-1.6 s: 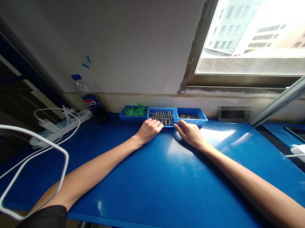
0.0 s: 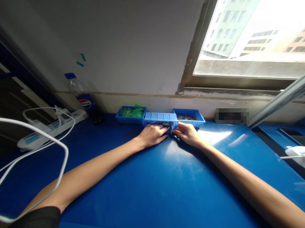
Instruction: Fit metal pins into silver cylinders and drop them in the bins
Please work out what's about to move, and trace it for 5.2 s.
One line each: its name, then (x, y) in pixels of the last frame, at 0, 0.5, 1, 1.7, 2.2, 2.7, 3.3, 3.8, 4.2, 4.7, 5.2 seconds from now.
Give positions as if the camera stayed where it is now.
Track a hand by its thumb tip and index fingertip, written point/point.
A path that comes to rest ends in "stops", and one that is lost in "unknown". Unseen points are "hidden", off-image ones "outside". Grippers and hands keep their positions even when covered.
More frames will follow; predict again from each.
blue plastic bin: (161, 119) (161, 119) (163, 120) (157, 114) (163, 117) stops
blue plastic bin: (189, 118) (189, 118) (189, 118) (189, 118) (187, 118) (187, 115) (148, 123) (149, 124) (148, 125) (153, 125) (163, 125)
bunch of silver cylinders: (166, 127) (169, 131) (169, 137) (164, 140) stops
bunch of metal pins: (186, 118) (186, 118) (186, 118) (186, 118) (185, 118) (186, 115) (151, 124) (152, 127) (153, 129) hidden hidden
left hand: (167, 136)/(165, 133) (167, 138)/(165, 136) (167, 144)/(171, 130) (162, 146)/(160, 131) (175, 153)/(174, 134) (173, 135)/(167, 118) (147, 130)/(143, 111) (151, 133)/(145, 111) (151, 134)/(146, 112) (159, 134)/(154, 113) (168, 133)/(161, 111)
right hand: (172, 132)/(176, 133) (173, 131)/(174, 133) (177, 130)/(175, 133) (167, 111)/(172, 113) (187, 125)/(190, 124) (186, 125)/(191, 125) (164, 138)/(175, 119) (166, 133)/(172, 115) (167, 133)/(171, 114) (171, 126)/(171, 116) (170, 126)/(170, 118)

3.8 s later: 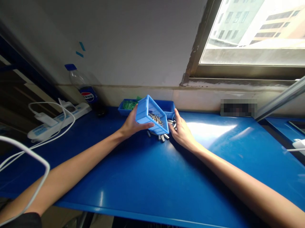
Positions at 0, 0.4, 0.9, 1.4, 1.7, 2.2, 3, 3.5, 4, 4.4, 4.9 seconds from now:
blue plastic bin: (152, 115) (152, 116) (156, 116) (166, 116) (169, 116) (172, 115) (176, 111) (191, 95) (191, 110) stops
bunch of metal pins: (155, 118) (156, 120) hidden hidden hidden (176, 136) (169, 137) stops
left hand: (154, 124)/(148, 103) (155, 126)/(149, 104) (163, 125)/(157, 105) (171, 125)/(164, 103) (174, 124)/(167, 98) (179, 123)/(169, 94) (157, 97)/(163, 100) (166, 114)/(169, 111) (165, 117)/(169, 111) stops
right hand: (169, 125)/(175, 108) (170, 125)/(174, 107) (174, 119)/(174, 108) (174, 118)/(174, 110) (173, 120)/(171, 115) (190, 108)/(182, 109) (189, 116)/(189, 115) (198, 98)/(194, 96) (186, 115)/(181, 112) (186, 117)/(182, 116) (188, 115)/(182, 113)

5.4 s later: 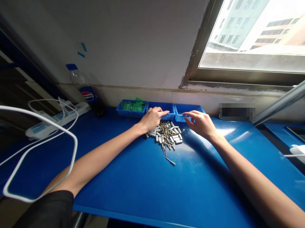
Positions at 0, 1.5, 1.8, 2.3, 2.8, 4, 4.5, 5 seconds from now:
blue plastic bin: (132, 109) (124, 106) (121, 111) (137, 110) (159, 109) (168, 117) (150, 108) (122, 102)
bunch of green plastic bags: (133, 105) (126, 101) (125, 105) (140, 110) (159, 120) (167, 136) (157, 137) (157, 137)
left hand: (160, 115)/(169, 112) (133, 124)/(136, 122) (129, 117)/(138, 112) (148, 126)/(149, 110) (158, 130)/(160, 103) (173, 127)/(170, 104) (151, 110)/(146, 96) (122, 102)/(103, 84)
right hand: (186, 118)/(182, 115) (133, 110)/(134, 111) (135, 116)/(136, 115) (148, 116)/(139, 97) (163, 123)/(159, 118) (179, 135)/(189, 136) (170, 128)/(173, 130) (135, 114)/(136, 112)

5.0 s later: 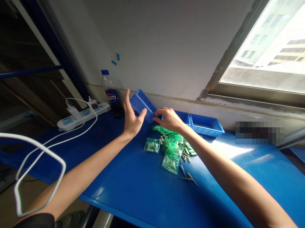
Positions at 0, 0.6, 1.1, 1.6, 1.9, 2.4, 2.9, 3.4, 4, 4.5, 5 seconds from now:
blue plastic bin: (143, 106) (149, 114) stops
bunch of green plastic bags: (172, 146) (172, 146) (172, 146) (180, 142) (180, 141) (178, 141) (179, 141) (183, 144) (188, 148) stops
small green plastic bag: hidden hidden hidden hidden hidden hidden hidden hidden (200, 144) (199, 142) (190, 141)
left hand: (146, 108)/(133, 89) (153, 123)/(157, 117) (170, 133)/(176, 129) (179, 163)/(186, 146) (176, 155)/(183, 145) (185, 167)/(190, 154) (183, 153)/(185, 146) (174, 145)/(177, 142) (178, 142)/(181, 141) (184, 142)/(187, 141) (187, 152)/(188, 147)
right hand: (153, 119)/(154, 117) (166, 117)/(164, 112) (198, 128)/(195, 124) (196, 176)/(203, 166) (192, 175)/(194, 171) (194, 171)/(193, 166) (190, 157)/(188, 161) (198, 147)/(204, 157) (200, 150)/(197, 140) (208, 145)/(199, 139) (196, 148)/(194, 140)

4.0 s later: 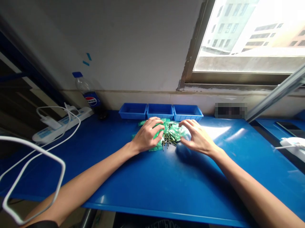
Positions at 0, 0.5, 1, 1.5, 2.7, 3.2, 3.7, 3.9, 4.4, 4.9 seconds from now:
small green plastic bag: (182, 130) (181, 129) (170, 129) (162, 121) (138, 111) (138, 111) hidden hidden hidden hidden
small green plastic bag: hidden hidden hidden hidden (179, 128) (171, 124) (142, 107) (137, 111) stops
small green plastic bag: hidden hidden hidden hidden hidden hidden hidden hidden (172, 125) (177, 116)
left hand: (162, 133)/(165, 131) (166, 131)/(169, 130) (169, 140)/(170, 135) (160, 122)/(158, 130) (169, 138)/(173, 135) (167, 130)/(165, 127) (141, 106)/(145, 109) (144, 109)/(148, 113) (156, 118)/(159, 123) (159, 120)/(160, 123)
right hand: (182, 136)/(179, 128) (189, 130)/(182, 126) (176, 134)/(174, 127) (182, 126)/(179, 124) (187, 130)/(180, 123) (176, 123)/(174, 118) (175, 121)/(171, 115) (175, 124)/(170, 117) (174, 127)/(168, 119) (176, 119)/(172, 113)

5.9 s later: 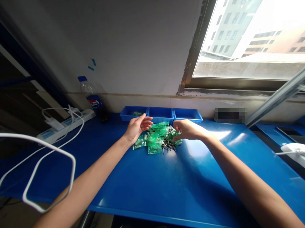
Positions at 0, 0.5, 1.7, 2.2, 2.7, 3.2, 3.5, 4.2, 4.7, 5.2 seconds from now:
small green plastic bag: (175, 135) (166, 124) (137, 113) hidden hidden hidden hidden hidden hidden hidden
small green plastic bag: hidden hidden (164, 121) (139, 111) (135, 113) (135, 113) (135, 113) hidden hidden hidden
small green plastic bag: hidden hidden hidden hidden (162, 128) (159, 121) (148, 114) (135, 112) stops
left hand: (147, 113)/(152, 119) (161, 126)/(162, 129) (160, 128)/(159, 127) (142, 113)/(143, 115) (149, 117)/(151, 118) (160, 127)/(158, 131) (150, 116)/(149, 122) (150, 118)/(152, 122) (153, 121)/(155, 123) (159, 128)/(157, 132)
right hand: (174, 140)/(177, 132) (172, 126)/(177, 121) (167, 120)/(167, 120) (163, 128)/(158, 121) (167, 124)/(160, 124) (164, 119)/(164, 115) (166, 124)/(163, 121) (166, 132)/(160, 130) (166, 128)/(162, 129) (165, 121)/(166, 120)

